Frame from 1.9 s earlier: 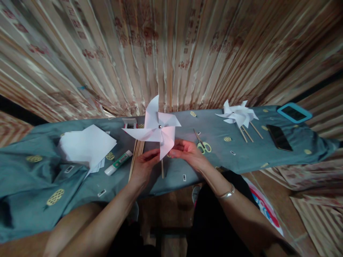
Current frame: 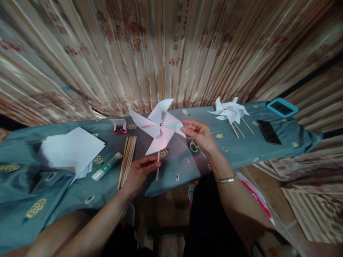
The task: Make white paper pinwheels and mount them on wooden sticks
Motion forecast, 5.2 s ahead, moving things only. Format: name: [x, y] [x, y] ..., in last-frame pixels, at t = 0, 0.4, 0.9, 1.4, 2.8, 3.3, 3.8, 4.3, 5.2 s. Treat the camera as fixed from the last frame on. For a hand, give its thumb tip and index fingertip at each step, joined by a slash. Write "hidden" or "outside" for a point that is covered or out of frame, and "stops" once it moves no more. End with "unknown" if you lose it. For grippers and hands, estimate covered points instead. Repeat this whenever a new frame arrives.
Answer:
right hand: [181, 129]/[181, 123] [177, 136]/[177, 130] [170, 143]/[169, 136] [162, 150]/[165, 148] [175, 136]/[175, 132] [170, 141]/[169, 136] [165, 145]/[165, 141] [181, 129]/[182, 132] [180, 133]/[180, 126]

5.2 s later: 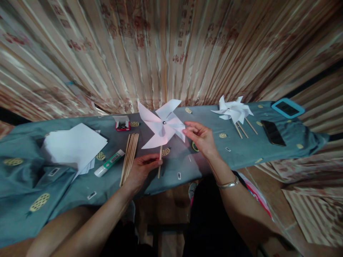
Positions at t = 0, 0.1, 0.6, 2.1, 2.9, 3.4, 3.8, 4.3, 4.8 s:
right hand: [183, 131]/[184, 124] [183, 132]/[183, 125] [179, 136]/[179, 130] [169, 145]/[168, 140] [188, 129]/[189, 123] [181, 134]/[182, 129] [177, 137]/[177, 132] [173, 141]/[172, 136] [168, 146]/[168, 140]

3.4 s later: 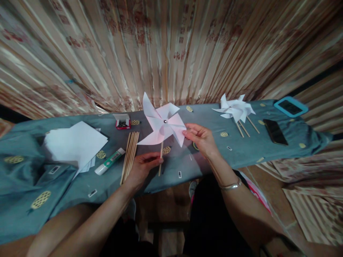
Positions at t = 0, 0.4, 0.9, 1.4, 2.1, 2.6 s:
white paper pinwheel on a wooden stick: [165, 123] [164, 122] [164, 123] [166, 124] [165, 123] [172, 118]
right hand: [182, 132]/[182, 127] [178, 136]/[177, 131] [174, 140]/[173, 134] [169, 144]/[168, 138] [162, 151]/[163, 146] [165, 144]/[167, 143]

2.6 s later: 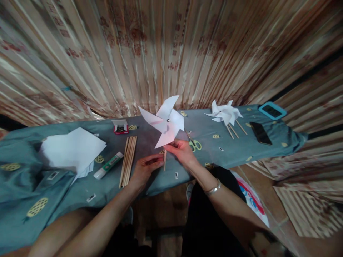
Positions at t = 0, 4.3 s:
white paper pinwheel on a wooden stick: [168, 122] [192, 122]
left hand: [166, 161]/[163, 157] [174, 179]/[177, 179]
right hand: [162, 146]/[164, 145] [103, 147]/[96, 146]

